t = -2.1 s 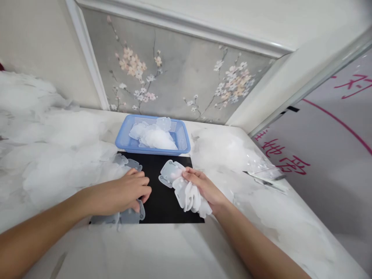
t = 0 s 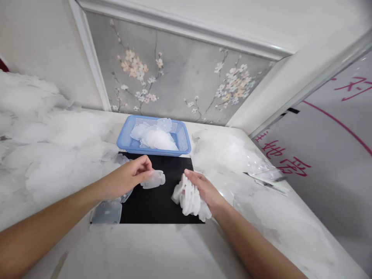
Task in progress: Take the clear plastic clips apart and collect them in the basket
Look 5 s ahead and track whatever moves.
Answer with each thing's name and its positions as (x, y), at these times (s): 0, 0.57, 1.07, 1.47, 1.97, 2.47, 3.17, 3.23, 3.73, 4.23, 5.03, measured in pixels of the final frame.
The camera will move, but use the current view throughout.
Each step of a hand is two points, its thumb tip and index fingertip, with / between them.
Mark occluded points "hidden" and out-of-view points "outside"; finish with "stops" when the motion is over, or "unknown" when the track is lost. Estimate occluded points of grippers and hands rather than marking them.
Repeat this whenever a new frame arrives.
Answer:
bunch of clear plastic clips: (191, 198) (182, 204) (193, 203) (198, 204) (195, 203) (181, 206) (196, 211) (196, 211) (196, 208) (192, 204) (181, 203)
clear plastic clip: hidden (160, 183) (171, 177) (172, 182) (175, 182) hidden hidden hidden hidden hidden hidden
clear plastic clip: hidden hidden hidden hidden (153, 185) (157, 181) (171, 185) (171, 186) (172, 184) (175, 178) hidden
clear plastic clip: hidden hidden hidden hidden hidden hidden hidden hidden (125, 189) (146, 177) (158, 183)
right hand: (183, 171)/(188, 186) (177, 190)/(168, 170) (180, 174)/(177, 183) (182, 173)/(188, 187) (183, 172)/(185, 184) (172, 193)/(172, 182) (181, 175)/(192, 195) (181, 175)/(193, 196) (182, 174)/(193, 193) (183, 172)/(191, 190) (176, 189)/(170, 174)

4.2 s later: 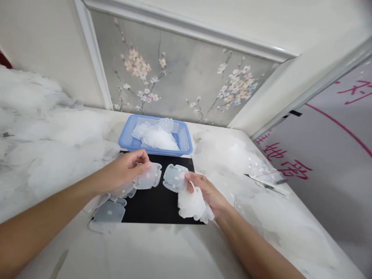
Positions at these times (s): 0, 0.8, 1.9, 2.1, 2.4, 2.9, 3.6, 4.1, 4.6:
bunch of clear plastic clips: (194, 204) (182, 203) (197, 204) (197, 205) (185, 174) (153, 139) hidden hidden hidden
clear plastic clip: (148, 176) (160, 182) (176, 178) (177, 178) (174, 160) (134, 130) stops
clear plastic clip: (108, 215) (108, 215) (108, 215) (143, 206) (154, 191) (148, 196) (161, 187) (168, 206) (140, 209)
left hand: (154, 164)/(145, 170) (154, 156)/(162, 170) (119, 203)/(121, 210) (145, 192)/(140, 194) (160, 177)/(156, 177) (157, 180)/(156, 179) (158, 183)/(162, 170) (162, 190)/(168, 174) (133, 187)/(140, 168)
right hand: (185, 172)/(192, 190) (178, 189)/(171, 173) (187, 172)/(193, 189) (187, 172)/(193, 189) (181, 148)/(185, 162) (143, 134)/(145, 128) (172, 187)/(171, 166) (166, 200)/(167, 183) outside

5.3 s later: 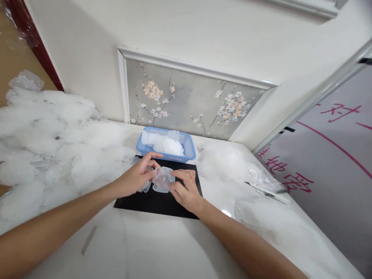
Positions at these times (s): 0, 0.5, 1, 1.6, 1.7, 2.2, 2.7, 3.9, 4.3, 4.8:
clear plastic clip: (163, 180) (171, 175) (173, 172) (174, 171) (174, 171) (178, 166) (179, 166) (178, 172) (177, 171) hidden
clear plastic clip: hidden (141, 183) (149, 181) (158, 178) (159, 179) (157, 181) (159, 181) (159, 182) (160, 183) (161, 177)
left hand: (158, 170)/(164, 159) (141, 190)/(153, 173) unknown
right hand: (171, 182)/(170, 187) (177, 175)/(180, 184) (186, 157)/(176, 162) (187, 157)/(175, 163) (184, 160)/(175, 163) (194, 154)/(181, 157) (204, 151)/(181, 153) (186, 175)/(182, 156) (183, 170)/(180, 158) (175, 170)/(177, 170)

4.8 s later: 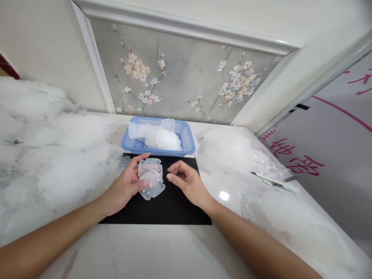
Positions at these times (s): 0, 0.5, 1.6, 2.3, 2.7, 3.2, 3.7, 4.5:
clear plastic clip: (152, 185) (162, 176) (167, 176) hidden hidden hidden hidden hidden
clear plastic clip: (150, 168) (144, 167) (145, 170) (153, 178) (154, 179) (165, 176) (175, 183) hidden
bunch of clear plastic clips: hidden (189, 191) (184, 183) (187, 198) (182, 202) (190, 197) (186, 193) (182, 195)
clear plastic clip: hidden hidden hidden hidden hidden (134, 183) (145, 177) (153, 179)
left hand: (153, 180)/(148, 155) (141, 161)/(143, 153) (142, 162)/(145, 155) (135, 157)/(154, 160) (132, 157)/(154, 161) (136, 180)/(144, 177) (143, 167)/(138, 170) (138, 189)/(148, 171)
right hand: (168, 174)/(171, 172) (170, 170)/(169, 170) (173, 174)/(175, 161) (169, 177)/(171, 168) (166, 187)/(161, 173) (172, 169)/(169, 167) (174, 165)/(174, 171) (170, 184)/(166, 169)

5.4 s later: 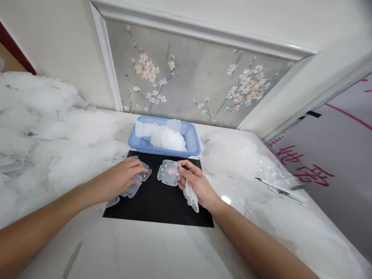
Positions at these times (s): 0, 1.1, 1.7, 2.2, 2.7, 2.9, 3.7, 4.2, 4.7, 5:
bunch of clear plastic clips: (191, 195) (186, 200) (184, 203) (189, 201) (191, 199) (193, 194) (184, 206) (184, 205) (186, 206) (194, 200)
clear plastic clip: (131, 187) (148, 178) (156, 183) (162, 180) (164, 176) hidden hidden hidden hidden hidden
clear plastic clip: hidden hidden hidden (123, 192) (122, 194) (141, 178) (156, 178) (156, 178) (158, 180) (166, 176)
left hand: (140, 179)/(149, 175) (149, 164)/(147, 166) (148, 161)/(159, 167) (127, 184)/(144, 180) (134, 182)/(129, 185) (144, 173)/(135, 175) (140, 182)/(154, 163) (140, 183)/(154, 163) (142, 184)/(156, 169) (113, 195)/(126, 195)
right hand: (178, 166)/(177, 166) (172, 179)/(185, 182) (169, 188)/(164, 173) (172, 173)/(170, 174) (175, 172)/(175, 174) (183, 167)/(188, 179) (164, 194)/(169, 175) (165, 191)/(171, 174) (169, 182)/(170, 184) (176, 169)/(179, 174)

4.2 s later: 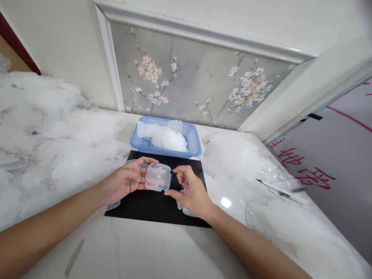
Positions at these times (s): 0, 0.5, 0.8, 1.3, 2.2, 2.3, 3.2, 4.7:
bunch of clear plastic clips: (185, 205) (187, 206) (195, 200) (197, 199) (182, 202) (182, 202) (191, 198) (159, 139)
clear plastic clip: (158, 177) (159, 180) (168, 176) (169, 174) hidden hidden hidden hidden
clear plastic clip: (111, 205) (111, 205) (113, 200) (125, 194) (152, 181) (154, 182) (161, 177) hidden
clear plastic clip: hidden (132, 165) (132, 165) (132, 165) hidden hidden (130, 179) (129, 198)
left hand: (142, 182)/(156, 163) (144, 183)/(157, 168) (115, 194)/(127, 194) unknown
right hand: (166, 191)/(172, 174) (170, 182)/(171, 183) (177, 169)/(181, 174) (179, 168)/(183, 172) (168, 189)/(163, 182) (170, 184)/(167, 183) (175, 170)/(177, 173) (161, 128)/(161, 129)

